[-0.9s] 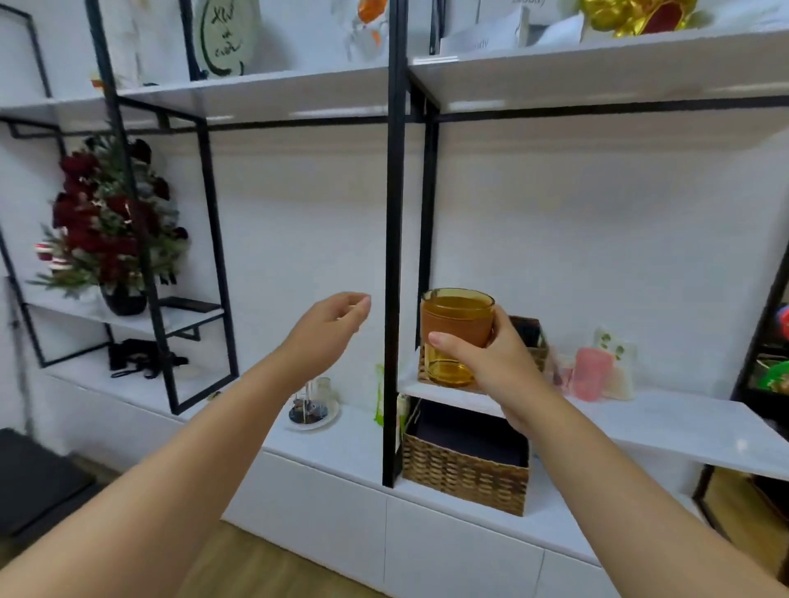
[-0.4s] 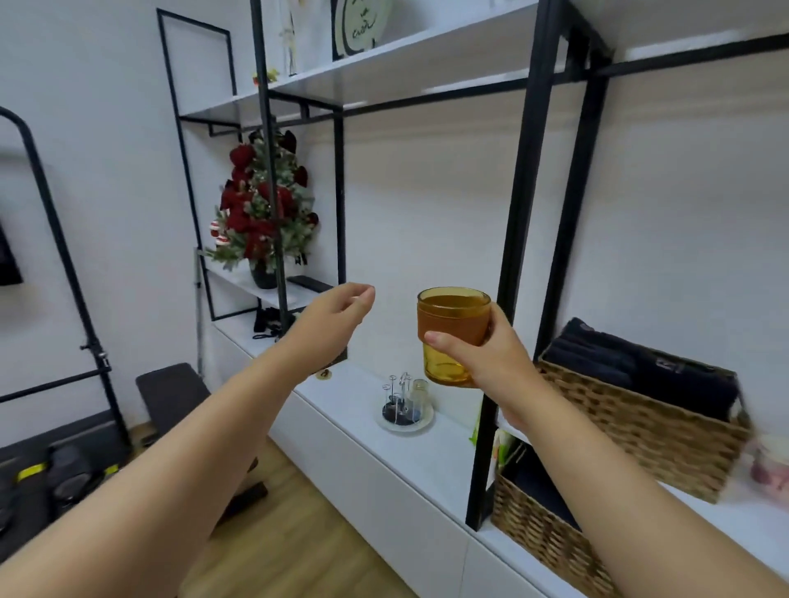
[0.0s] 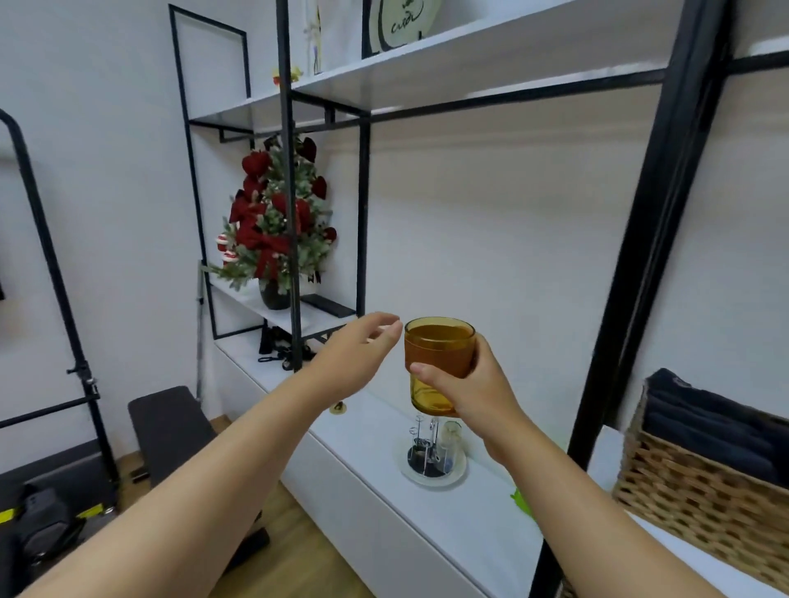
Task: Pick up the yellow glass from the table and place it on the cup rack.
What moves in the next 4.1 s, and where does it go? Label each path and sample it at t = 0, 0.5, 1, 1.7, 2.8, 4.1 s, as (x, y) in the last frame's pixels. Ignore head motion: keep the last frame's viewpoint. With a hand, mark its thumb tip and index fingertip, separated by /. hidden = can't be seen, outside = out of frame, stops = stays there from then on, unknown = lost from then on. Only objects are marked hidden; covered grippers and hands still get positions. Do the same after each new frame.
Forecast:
yellow glass with brown sleeve: (439, 364) (389, 305) (372, 271) (408, 297) (425, 421) (426, 439)
left hand: (400, 320)/(400, 315) (382, 280)/(376, 267) (385, 262)/(364, 239) (406, 285)/(404, 281) (410, 419)/(420, 416) (426, 451)/(426, 433)
right hand: (414, 365)/(443, 330) (372, 301)/(393, 285) (363, 273)/(376, 256) (423, 300)/(419, 307) (420, 421)/(446, 410) (419, 441)/(440, 424)

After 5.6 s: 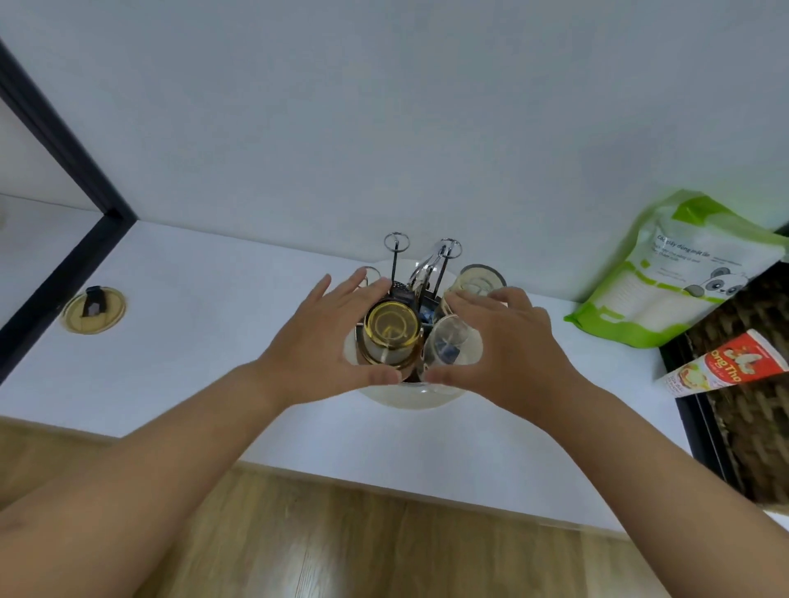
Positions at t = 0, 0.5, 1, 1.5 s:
yellow glass with brown sleeve: (390, 335) (386, 337) (374, 320) (371, 319)
left hand: (406, 373)/(388, 275) (428, 384)/(390, 282) (404, 366)/(381, 271) (406, 365)/(382, 270)
right hand: (418, 373)/(444, 290) (421, 368)/(446, 288) (405, 344)/(438, 289) (407, 341)/(440, 286)

